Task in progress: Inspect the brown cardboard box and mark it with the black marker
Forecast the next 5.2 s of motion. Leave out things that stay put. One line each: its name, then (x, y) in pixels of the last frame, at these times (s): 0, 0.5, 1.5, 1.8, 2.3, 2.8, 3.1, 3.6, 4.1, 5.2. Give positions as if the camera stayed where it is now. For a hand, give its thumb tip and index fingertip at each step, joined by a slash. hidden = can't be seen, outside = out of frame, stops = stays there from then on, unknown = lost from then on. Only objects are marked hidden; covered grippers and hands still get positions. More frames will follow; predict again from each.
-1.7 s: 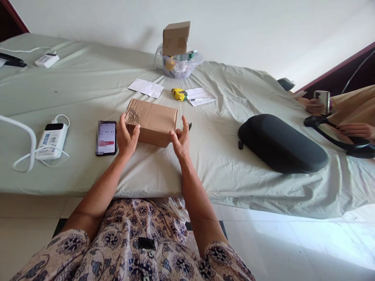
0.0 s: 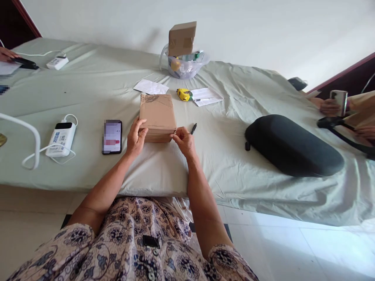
brown cardboard box with scribbles: (158, 118) (160, 114) (158, 114) (159, 115) (158, 114) (160, 113) (163, 116) (164, 122) (166, 125) (160, 114)
left hand: (147, 129)/(146, 121) (139, 125)/(139, 120) (145, 129)/(143, 125) (142, 127)/(142, 124) (149, 132)/(131, 115) (163, 139)/(142, 115) (160, 141)/(144, 117) (148, 139)/(140, 113) (144, 130)/(139, 111) (150, 132)/(131, 118)
right hand: (170, 133)/(175, 134) (176, 131)/(180, 127) (163, 142)/(169, 121) (162, 140)/(168, 126) (157, 141)/(161, 133) (161, 138)/(158, 128) (170, 133)/(167, 123) (193, 125)/(193, 118) (194, 126)/(195, 126) (168, 132)/(186, 118)

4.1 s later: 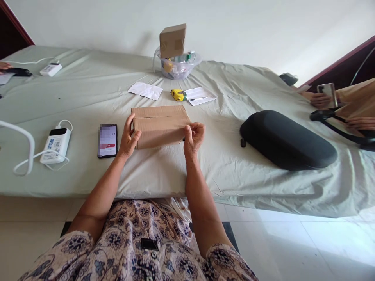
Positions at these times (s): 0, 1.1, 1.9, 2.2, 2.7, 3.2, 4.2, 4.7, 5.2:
brown cardboard box with scribbles: (161, 126) (155, 115) (153, 119) stops
left hand: (138, 133)/(134, 114) (145, 134)/(126, 121) (127, 128)/(127, 126) (129, 130)/(129, 128) (134, 135)/(130, 129) (138, 135)/(130, 127) (141, 130)/(122, 118) (128, 128)/(124, 120) (139, 133)/(130, 125)
right hand: (187, 126)/(189, 126) (163, 133)/(180, 119) (177, 127)/(179, 124) (174, 130)/(176, 131) (172, 134)/(173, 134) (168, 137)/(173, 134) (166, 131)/(174, 125) (178, 128)/(180, 125) (170, 132)/(174, 126)

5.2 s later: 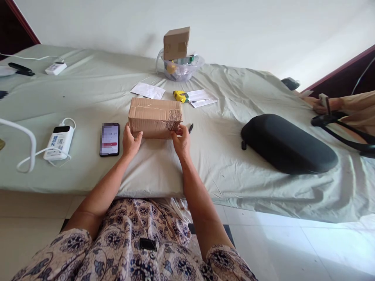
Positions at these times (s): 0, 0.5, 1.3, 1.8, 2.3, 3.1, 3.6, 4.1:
left hand: (141, 133)/(132, 125) (146, 136)/(126, 119) (142, 133)/(122, 116) (133, 125)/(124, 124) (137, 127)/(128, 124) (141, 133)/(126, 121) (142, 133)/(126, 121) (139, 134)/(127, 121)
right hand: (172, 132)/(175, 127) (161, 137)/(176, 124) (169, 134)/(170, 127) unknown

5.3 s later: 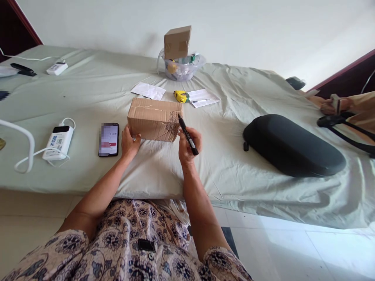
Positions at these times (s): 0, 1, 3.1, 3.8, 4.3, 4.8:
smartphone with timer on screen: (108, 140) (108, 140) (119, 145) (141, 148) (168, 140) (156, 138)
left hand: (138, 136)/(133, 127) (139, 135)/(133, 128) (112, 136)/(114, 137) (131, 139)/(126, 139) (158, 133)/(155, 135) (144, 132)/(140, 133)
right hand: (182, 136)/(185, 130) (191, 130)/(189, 128) (196, 128)/(201, 123) (168, 153)/(164, 146) (169, 168)/(167, 161) (168, 159)/(164, 152)

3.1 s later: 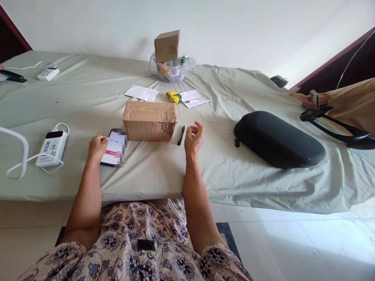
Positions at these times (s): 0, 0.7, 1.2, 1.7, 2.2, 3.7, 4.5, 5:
smartphone with timer on screen: (114, 148) (136, 149) (162, 140) (150, 139) (97, 142) (97, 138) stops
left hand: (107, 139)/(109, 140) (126, 141)/(122, 141) (152, 134)/(149, 136) (139, 133)/(134, 135) (87, 139)/(82, 139) (139, 130)/(128, 122) (134, 127)/(123, 120) (151, 135)/(125, 119)
right hand: (189, 128)/(193, 122) (163, 153)/(159, 146) (165, 168)/(163, 161) (163, 159)/(160, 152) (176, 128)/(177, 127) (167, 139)/(169, 131) (170, 131)/(174, 124) (156, 136)/(176, 119)

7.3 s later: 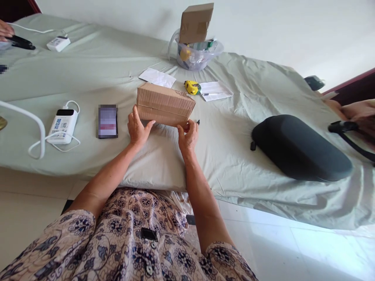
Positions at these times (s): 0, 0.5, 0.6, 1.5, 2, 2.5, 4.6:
left hand: (154, 120)/(135, 106) (140, 121)/(138, 114) (140, 122)/(138, 116) (155, 122)/(149, 107) (161, 128)/(161, 119) (153, 120)/(156, 116) (156, 122)/(132, 102)
right hand: (178, 125)/(184, 121) (187, 121)/(187, 131) (188, 121)/(187, 133) (164, 133)/(164, 123) (178, 124)/(176, 122) (181, 122)/(181, 123) (164, 132)/(166, 121)

